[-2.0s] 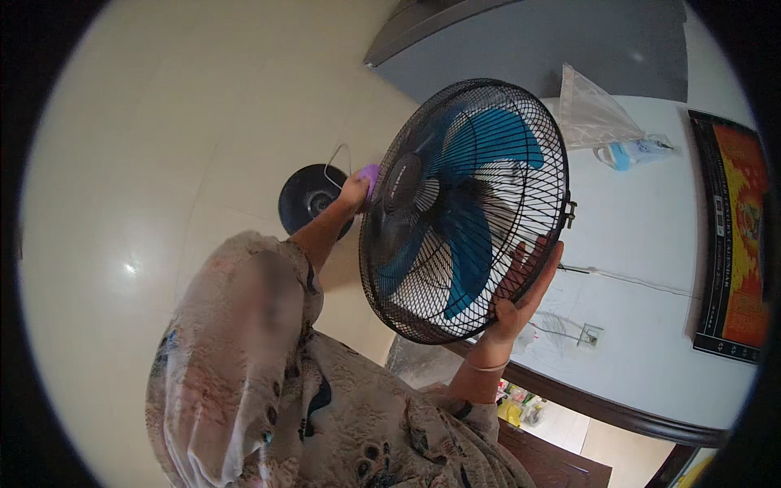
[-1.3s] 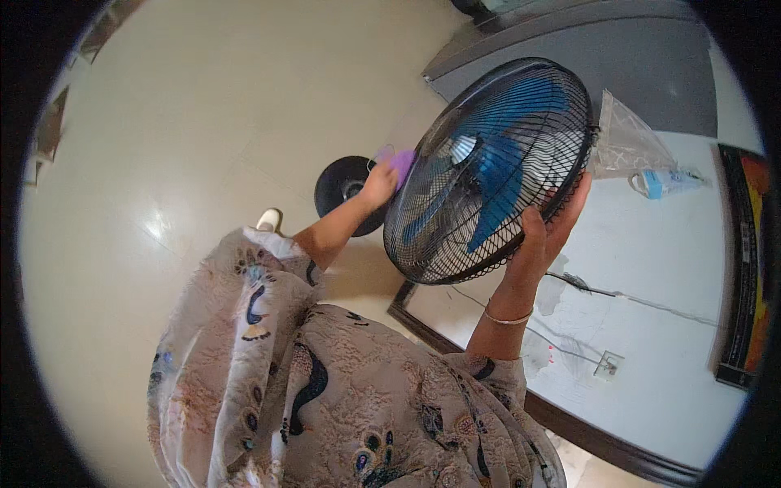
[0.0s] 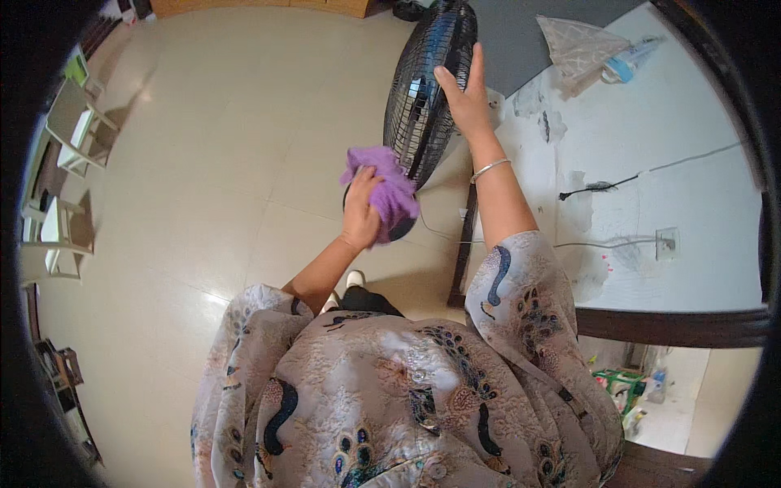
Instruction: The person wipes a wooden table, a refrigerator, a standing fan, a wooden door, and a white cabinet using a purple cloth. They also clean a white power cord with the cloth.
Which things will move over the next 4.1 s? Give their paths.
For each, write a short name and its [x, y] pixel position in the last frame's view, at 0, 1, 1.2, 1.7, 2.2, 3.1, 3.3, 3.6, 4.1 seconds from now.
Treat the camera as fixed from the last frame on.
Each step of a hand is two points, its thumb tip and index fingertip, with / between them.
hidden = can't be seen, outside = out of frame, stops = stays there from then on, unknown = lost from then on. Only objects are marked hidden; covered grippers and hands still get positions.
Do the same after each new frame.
purple cloth: [384, 190] [500, 62] [444, 112] [456, 80] [460, 110] [437, 124] [439, 103] [427, 187] [438, 112]
left hand: [369, 200]/[379, 178] [435, 79]/[434, 45] [433, 79]/[432, 44] [415, 72]/[397, 42] [401, 69]/[384, 41] [397, 66]/[380, 38] [403, 63]/[387, 37] [406, 69]/[389, 40] [412, 68]/[394, 42]
right hand: [436, 75]/[477, 49] [475, 94]/[486, 72] [437, 155]/[443, 137] [446, 106]/[457, 90] [445, 118]/[458, 98] [433, 121]/[427, 111] [431, 119]/[435, 101] [428, 172]/[427, 170] [435, 117]/[430, 110]

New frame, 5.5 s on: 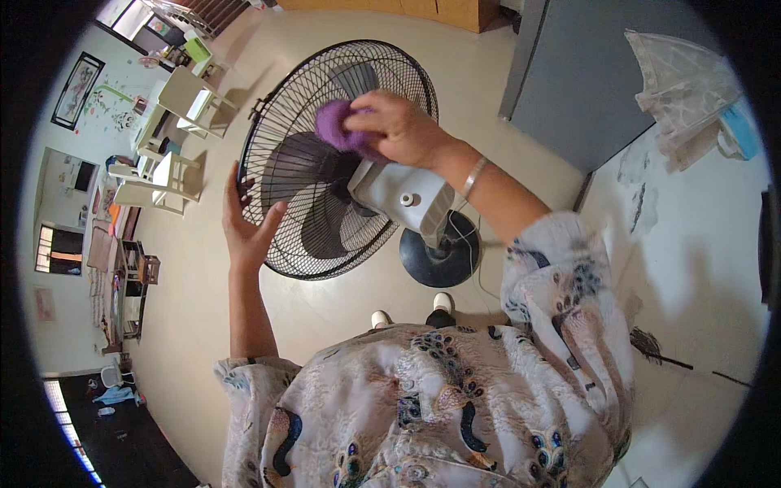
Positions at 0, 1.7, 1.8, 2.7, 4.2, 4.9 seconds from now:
purple cloth: [342, 127] [441, 150] [424, 133] [449, 220] [450, 221] [364, 145]
left hand: [279, 202]/[237, 166] [260, 214]/[221, 184] [262, 213]/[221, 182] [380, 162]/[336, 111] [358, 156]/[317, 106] [193, 234]/[173, 214]
right hand: [371, 135]/[360, 119] [442, 146]/[434, 137] [431, 138]/[417, 127] [453, 214]/[456, 201] [448, 227]/[452, 221] [356, 175]/[359, 171]

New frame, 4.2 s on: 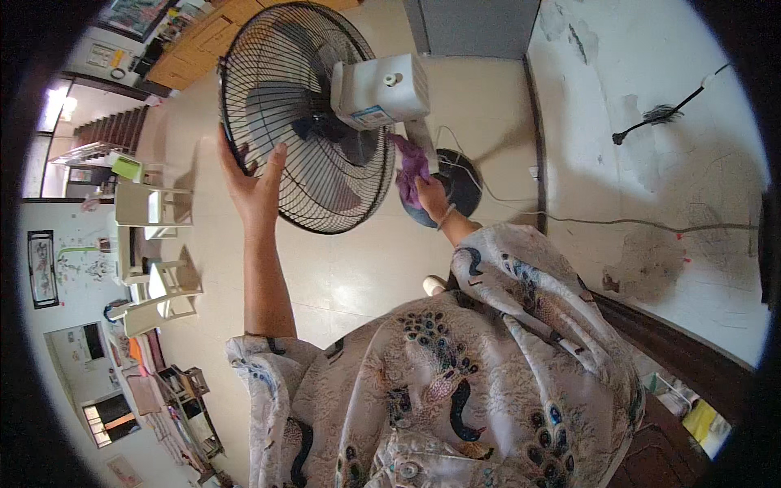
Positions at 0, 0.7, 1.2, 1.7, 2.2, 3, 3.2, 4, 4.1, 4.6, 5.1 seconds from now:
purple cloth: [411, 171] [290, 146] [325, 204] [359, 223] [348, 117] [329, 116] [357, 42] [264, 147] [284, 149] [336, 174] [327, 238]
left hand: [277, 148]/[223, 129] [183, 303]/[161, 298] [172, 348]/[153, 339] [172, 339]/[153, 338] [221, 267]/[184, 262] [238, 194]/[222, 174] [245, 186]/[229, 165] [247, 190]/[242, 170] [250, 191]/[237, 176] [297, 179]/[294, 158] [292, 227]/[291, 215]
right hand: [412, 176]/[414, 171] [296, 173]/[300, 170] [313, 196]/[315, 201] [356, 215]/[357, 217] [335, 104]/[329, 109] [339, 113]/[329, 105] [327, 62]/[331, 60] [318, 165]/[305, 153] [331, 132]/[311, 136] [333, 115]/[316, 132] [346, 234]/[330, 215]

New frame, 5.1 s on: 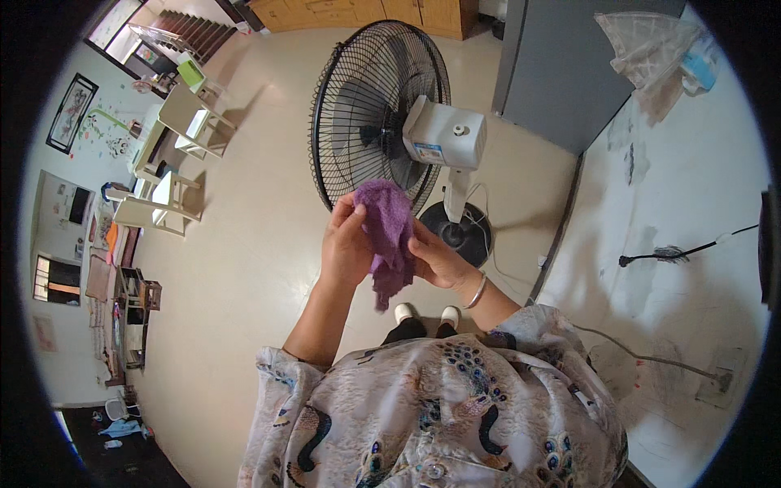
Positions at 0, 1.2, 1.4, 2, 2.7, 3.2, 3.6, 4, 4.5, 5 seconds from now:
purple cloth: [387, 234] [350, 111] [388, 150] [388, 198] [398, 209] [411, 161] [456, 130] [451, 190] [517, 165] [512, 133]
left hand: [361, 207]/[365, 195] [336, 152]/[334, 127] [336, 156]/[334, 130] [352, 154]/[340, 124] [361, 160]/[346, 128] [358, 160]/[340, 133] [359, 165]/[343, 138] [344, 172]/[329, 146] [335, 173]/[321, 149] [344, 165]/[328, 144]
right hand: [409, 240]/[393, 214] [373, 140]/[355, 118] [398, 181]/[389, 159] [396, 223]/[391, 199] [414, 232]/[407, 211] [416, 186]/[420, 166] [460, 160]/[458, 141] [456, 202]/[453, 185] [526, 167]/[525, 152] [515, 131]/[511, 124]

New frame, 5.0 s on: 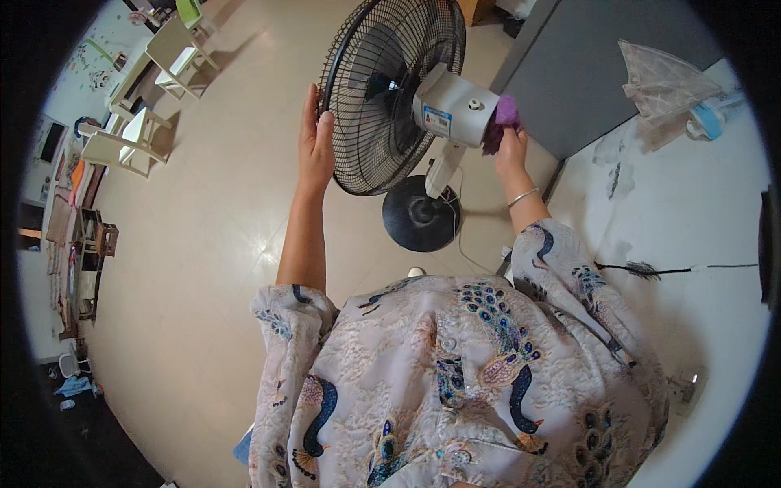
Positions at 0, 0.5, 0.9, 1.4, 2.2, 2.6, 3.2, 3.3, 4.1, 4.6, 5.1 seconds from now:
purple cloth: [502, 122] [522, 103] [524, 117] [518, 146] [467, 82] [491, 115] [445, 221] [443, 160] [339, 165] [338, 80] [319, 178]
left hand: [326, 112]/[314, 88] [377, 124]/[355, 99] [392, 136]/[372, 108] [396, 128]/[378, 99] [305, 191]/[289, 169] [296, 195]/[284, 171] [349, 157]/[329, 135] [350, 159]/[328, 138] [317, 169]/[324, 158] [358, 101]/[342, 61] [355, 175]/[323, 149]
right hand: [505, 121]/[502, 113] [530, 96]/[524, 93] [532, 112]/[533, 107] [532, 138]/[534, 129] [464, 93]/[457, 98] [497, 112]/[484, 109] [457, 199]/[439, 193] [466, 165]/[448, 150] [396, 182]/[366, 140] [376, 6]/outside [382, 1]/outside

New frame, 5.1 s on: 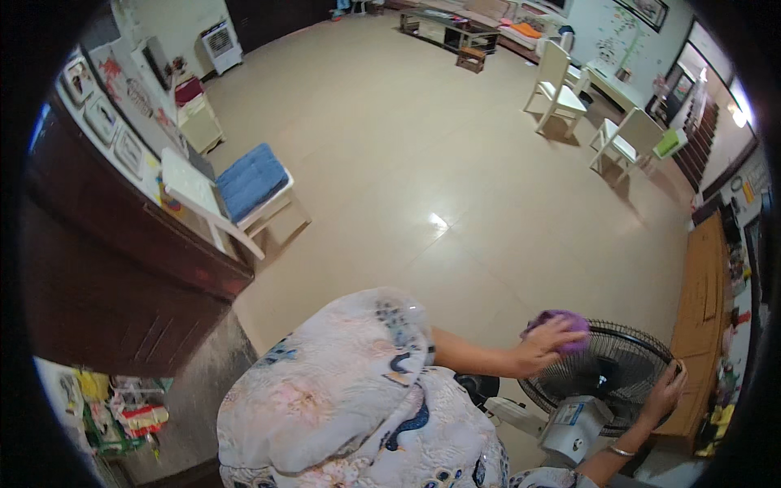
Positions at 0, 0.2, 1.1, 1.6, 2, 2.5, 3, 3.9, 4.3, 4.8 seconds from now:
purple cloth: [561, 331] [622, 344] [583, 298] [613, 325] [538, 308] [650, 343] [683, 347] [623, 328] [690, 377] [621, 366]
left hand: [560, 359]/[583, 336] [612, 383]/[642, 361] [565, 307]/[583, 300] [589, 326]/[616, 319] [534, 309]/[548, 301] [639, 334]/[659, 334] [672, 346]/[676, 354] [621, 328]/[622, 334] [684, 366]/[686, 371] [615, 357]/[633, 363]
right hand: [675, 365]/[679, 365] [679, 365]/[683, 365] [667, 351]/[675, 352] [670, 342]/[679, 344] [668, 343]/[677, 344] [675, 355]/[685, 354] [676, 391]/[690, 395] [657, 374]/[680, 394] [606, 357]/[643, 401] [598, 370]/[632, 409]

